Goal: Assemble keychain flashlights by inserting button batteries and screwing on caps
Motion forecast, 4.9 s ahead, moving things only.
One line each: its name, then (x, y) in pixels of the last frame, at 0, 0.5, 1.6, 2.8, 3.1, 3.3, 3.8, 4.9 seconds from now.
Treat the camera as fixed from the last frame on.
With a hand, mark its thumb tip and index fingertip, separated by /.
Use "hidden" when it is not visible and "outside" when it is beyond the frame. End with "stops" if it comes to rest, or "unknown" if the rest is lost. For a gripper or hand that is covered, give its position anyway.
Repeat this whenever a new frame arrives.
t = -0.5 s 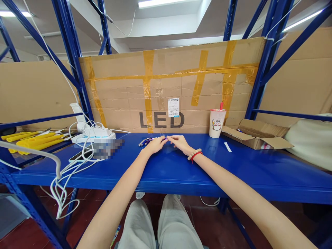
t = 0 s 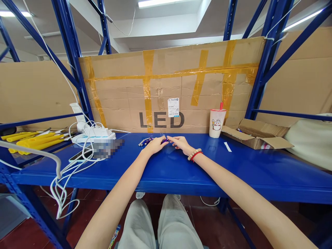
purple keychain flashlight: (165, 140) (166, 139) (160, 143) (158, 145) stops
left hand: (168, 141)/(167, 143) (168, 140)/(168, 142) (161, 145)/(163, 144) (156, 139)/(158, 139) (153, 145)/(153, 142) stops
right hand: (167, 137)/(168, 141) (168, 138)/(167, 139) (171, 145)/(169, 145) (171, 144)/(168, 142) (172, 144)/(171, 142) (172, 145)/(171, 142) (174, 145)/(173, 140) (169, 145)/(167, 145)

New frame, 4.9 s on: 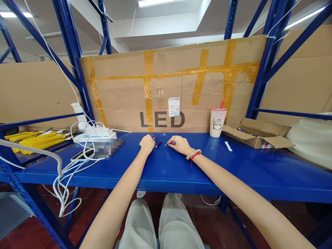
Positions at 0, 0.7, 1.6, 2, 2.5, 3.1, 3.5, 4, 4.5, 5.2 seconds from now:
right hand: (169, 144)/(167, 145) (167, 139)/(169, 131) (170, 135)/(170, 141) (171, 134)/(169, 139) stops

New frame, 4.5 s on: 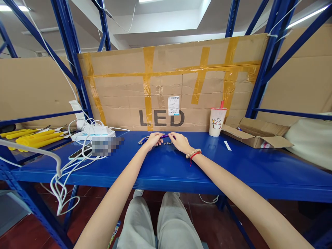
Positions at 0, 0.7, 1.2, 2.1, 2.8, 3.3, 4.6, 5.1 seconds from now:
left hand: (163, 134)/(165, 137) (167, 136)/(167, 137) (169, 138)/(167, 137) (168, 138)/(167, 138) (167, 138)/(167, 138) stops
right hand: (169, 134)/(167, 137) (170, 135)/(168, 137) (170, 135)/(167, 137) (170, 136)/(168, 137) (170, 137)/(168, 138) (170, 137)/(168, 139) (170, 138)/(168, 141) (170, 139)/(169, 144)

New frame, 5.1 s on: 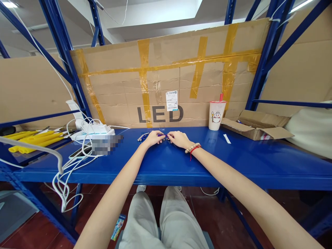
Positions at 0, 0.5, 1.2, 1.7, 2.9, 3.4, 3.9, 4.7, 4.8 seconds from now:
left hand: (165, 136)/(166, 137) (165, 136)/(166, 137) (165, 137)/(166, 138) (167, 139)/(165, 140) (164, 135)/(164, 138) (163, 133)/(164, 138) (160, 130)/(161, 133) (169, 132)/(168, 135) (167, 129)/(166, 134)
right hand: (169, 135)/(168, 139) (169, 135)/(168, 140) (169, 136)/(169, 141) (168, 137)/(168, 141) (168, 127)/(170, 137) (169, 126)/(172, 134) unknown

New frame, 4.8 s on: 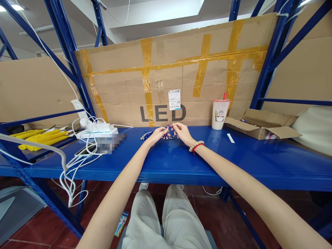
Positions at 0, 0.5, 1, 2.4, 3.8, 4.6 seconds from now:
purple keychain flashlight: (168, 131) (167, 131) (167, 133) (167, 133) (168, 131) (163, 137)
left hand: (170, 128)/(169, 133) (167, 126)/(163, 134) (167, 129)/(162, 138) (170, 132)/(169, 136) (170, 131)/(171, 133) (165, 139)/(165, 137)
right hand: (172, 123)/(171, 127) (167, 133)/(165, 131) (166, 136)/(167, 139) (171, 127)/(169, 130) (169, 128)/(168, 130) (171, 133)/(171, 135)

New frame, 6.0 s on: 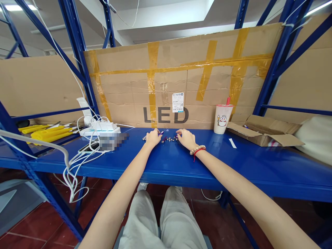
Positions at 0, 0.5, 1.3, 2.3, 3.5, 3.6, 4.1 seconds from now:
blue keychain flashlight: hidden hidden (158, 133) (164, 131) (167, 131) (167, 131) (168, 136)
left hand: (161, 134)/(159, 133) (151, 137)/(150, 134) (158, 136)/(161, 134) (162, 128)/(165, 129) (168, 129)/(166, 135) (167, 130)/(165, 135) (168, 132)/(168, 137)
right hand: (179, 134)/(176, 133) (183, 134)/(180, 133) (175, 135)/(172, 134) (169, 137)/(169, 132) (170, 133)/(167, 130) (170, 134)/(167, 130) (169, 136)/(169, 140)

